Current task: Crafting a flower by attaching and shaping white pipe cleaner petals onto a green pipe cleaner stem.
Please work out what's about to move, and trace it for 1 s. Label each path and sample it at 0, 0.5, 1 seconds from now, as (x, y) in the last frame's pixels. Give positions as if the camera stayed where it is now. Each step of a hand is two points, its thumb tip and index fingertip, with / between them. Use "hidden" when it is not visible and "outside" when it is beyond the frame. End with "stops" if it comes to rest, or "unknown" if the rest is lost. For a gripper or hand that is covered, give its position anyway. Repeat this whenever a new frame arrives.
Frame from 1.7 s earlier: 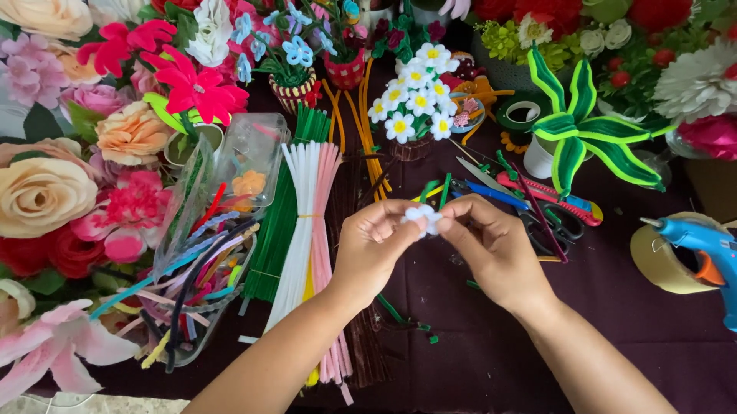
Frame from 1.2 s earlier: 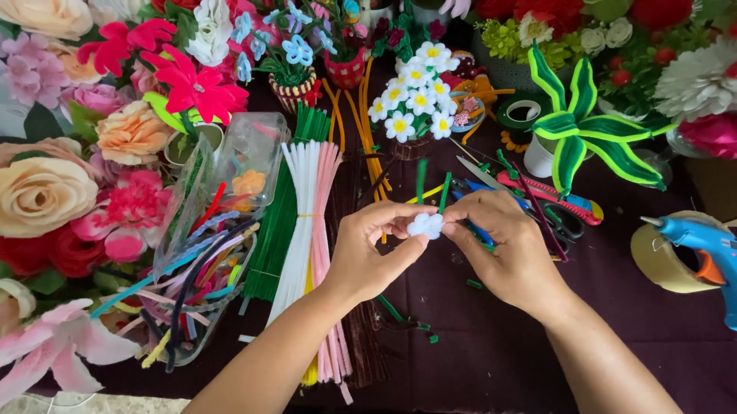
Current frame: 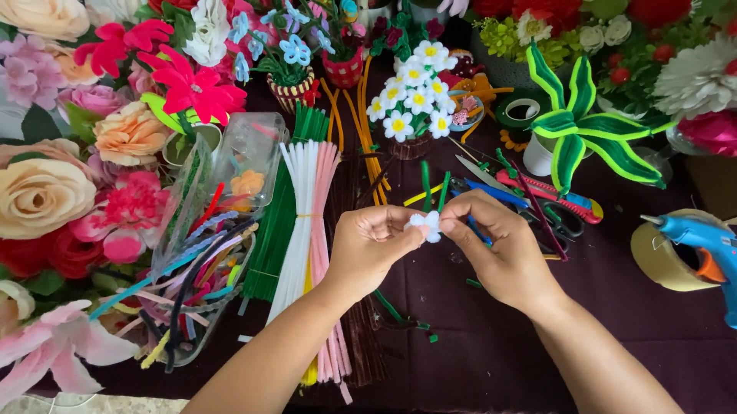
white pipe cleaner flower with green stem: (426, 225) (425, 214) (409, 210)
left hand: (426, 231)/(429, 217) (419, 222)/(421, 212) (408, 217)/(412, 210)
right hand: (445, 218)/(437, 226) (436, 218)/(431, 221) (450, 211)/(435, 196)

